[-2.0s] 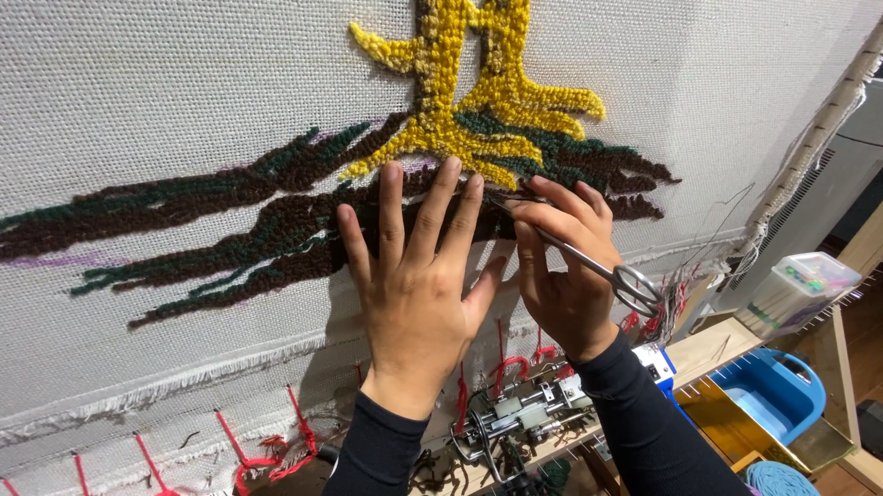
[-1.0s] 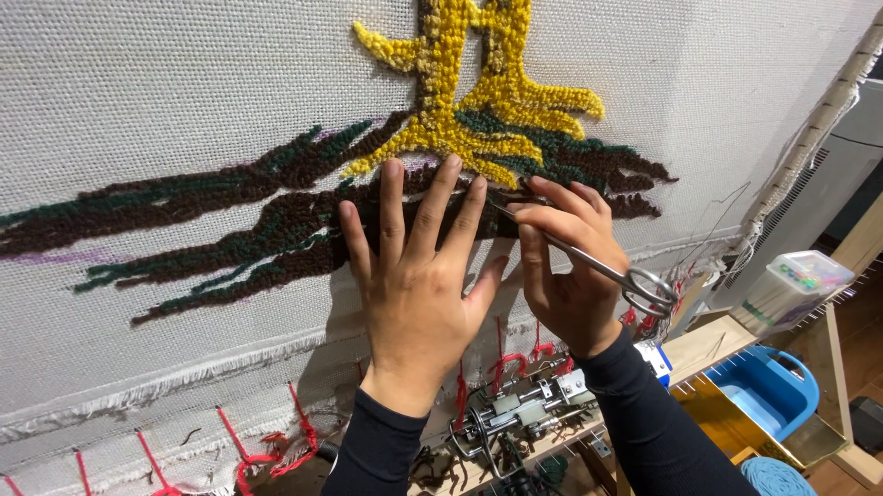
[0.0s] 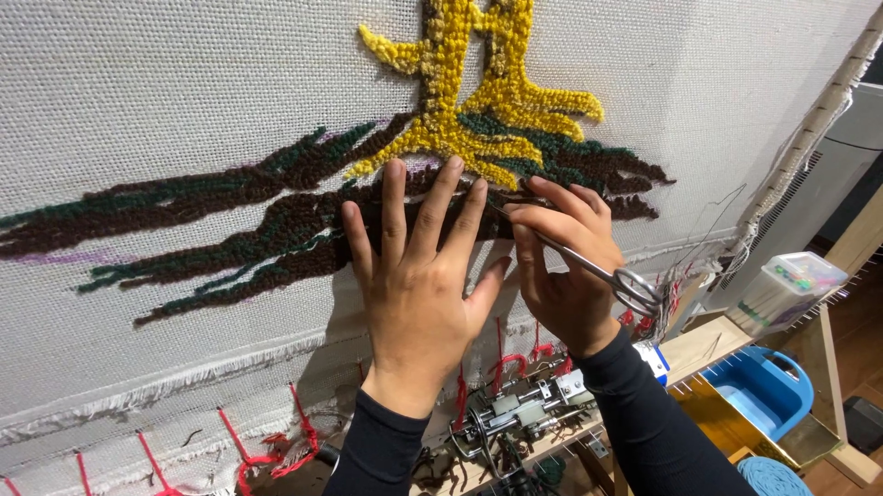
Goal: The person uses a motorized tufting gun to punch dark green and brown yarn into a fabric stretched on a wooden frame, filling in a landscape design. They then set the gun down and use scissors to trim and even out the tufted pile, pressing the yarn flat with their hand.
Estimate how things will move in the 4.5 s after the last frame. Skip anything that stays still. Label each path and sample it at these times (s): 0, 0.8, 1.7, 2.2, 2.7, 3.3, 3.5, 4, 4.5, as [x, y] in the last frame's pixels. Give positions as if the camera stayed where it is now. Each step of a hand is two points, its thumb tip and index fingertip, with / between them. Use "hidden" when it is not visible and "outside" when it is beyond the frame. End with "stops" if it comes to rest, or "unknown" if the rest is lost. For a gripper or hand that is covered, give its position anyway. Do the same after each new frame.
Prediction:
silver metal scissors: [581, 259] [593, 262] [667, 273] [636, 266] [648, 264] [639, 264] [634, 262] [636, 262] [615, 264]
left hand: [500, 267]/[483, 188] [502, 266]/[484, 190] [522, 253]/[492, 188] [556, 278]/[528, 212] [553, 288]/[531, 215] stops
right hand: [520, 221]/[517, 214] [528, 222]/[526, 213] [607, 249]/[617, 232] [576, 237]/[587, 224] [585, 234]/[594, 224] [577, 232]/[583, 224] [578, 230]/[584, 223] [575, 231]/[581, 221] [565, 228]/[569, 217]

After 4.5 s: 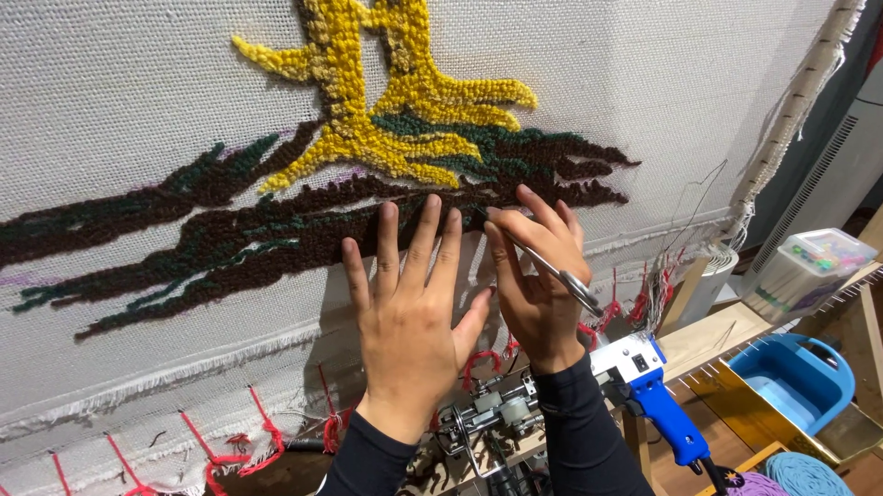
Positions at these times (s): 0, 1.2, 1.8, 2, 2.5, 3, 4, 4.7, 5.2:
silver metal scissors: [546, 266] [564, 266] [562, 267] [556, 266] [617, 264] [574, 262] [585, 262] [590, 265] [582, 261]
right hand: [495, 230]/[497, 219] [510, 230]/[511, 222] [504, 235]/[505, 224] [498, 233]/[499, 223] [560, 229]/[559, 219] [523, 228]/[523, 218] stops

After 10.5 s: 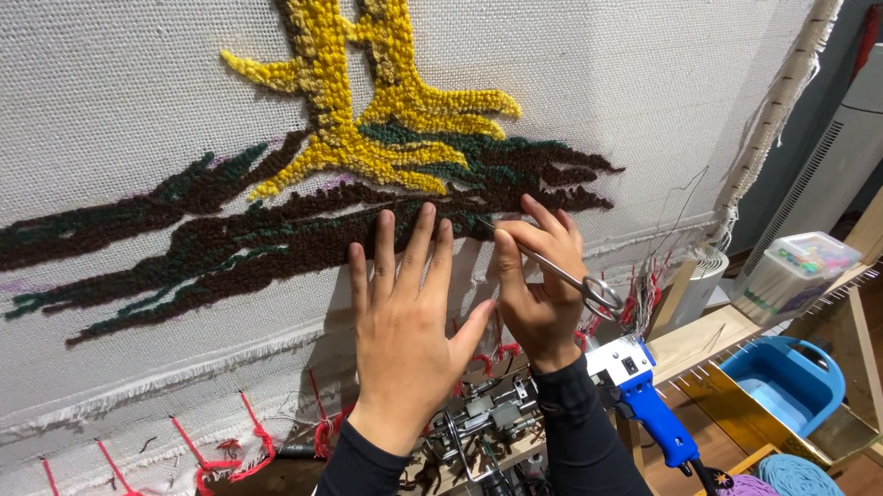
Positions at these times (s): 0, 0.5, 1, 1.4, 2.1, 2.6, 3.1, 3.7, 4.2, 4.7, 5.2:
silver metal scissors: [553, 269] [563, 272] [569, 270] [545, 269] [574, 269] [557, 271] [564, 267] [676, 243] [689, 249] [645, 265] [566, 279]
left hand: [490, 306]/[442, 222] [486, 306]/[444, 224] [486, 306]/[442, 225] [486, 306]/[441, 225] [488, 306]/[442, 225] [490, 306]/[442, 226] [493, 303]/[447, 225] [505, 296]/[465, 230] [518, 306]/[518, 233] [489, 317]/[477, 236] [452, 326]/[446, 237]
right hand: [499, 236]/[500, 227] [508, 237]/[508, 230] [512, 235]/[509, 228] [494, 233]/[495, 225] [519, 235]/[516, 227] [507, 232]/[507, 223] [512, 230]/[512, 221] [651, 212]/[626, 203] [642, 220]/[648, 207] [589, 248]/[597, 228] [516, 258]/[519, 244]

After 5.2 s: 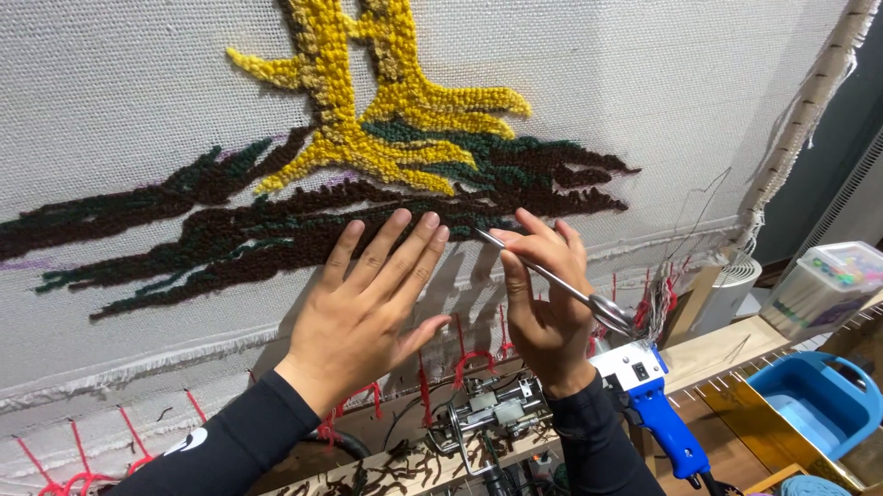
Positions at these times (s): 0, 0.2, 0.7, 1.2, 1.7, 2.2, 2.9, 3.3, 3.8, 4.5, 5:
silver metal scissors: [555, 278] [553, 280] [532, 273] [533, 268] [541, 274] [536, 274] [540, 281] [482, 276] [471, 274] [498, 269] [429, 297]
left hand: [445, 318]/[442, 231] [436, 319]/[431, 232] [434, 306]/[450, 223] [428, 312]/[446, 225] [422, 296]/[418, 203] [420, 293]/[418, 202] [377, 291]/[359, 199] [370, 292]/[354, 196] [389, 309]/[350, 220] [347, 297]/[249, 228] [315, 265]/[249, 205]
right hand: [506, 255]/[510, 241] [499, 256]/[505, 242] [481, 243]/[481, 230] [483, 245]/[485, 231] [488, 245]/[488, 234] [485, 245]/[485, 237] [486, 253]/[488, 239] [431, 254]/[432, 237] [419, 241]/[416, 227] [436, 243]/[437, 236] [376, 263]/[378, 246]

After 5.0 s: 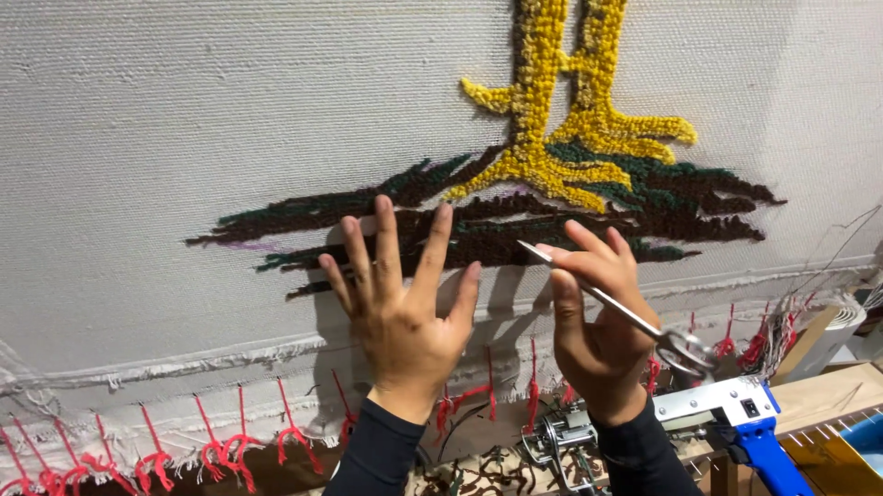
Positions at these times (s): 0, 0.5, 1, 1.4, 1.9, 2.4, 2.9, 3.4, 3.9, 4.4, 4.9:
silver metal scissors: [615, 306] [544, 282] [556, 289] [532, 281] [543, 288] [549, 294] [545, 292] [538, 288] stops
left hand: [477, 268]/[441, 210] [469, 268]/[430, 200] [467, 271]/[427, 203] [467, 273]/[426, 204] stops
right hand: [561, 270]/[563, 255] [496, 250]/[494, 240] [500, 253]/[498, 245] [489, 250]/[487, 244] stops

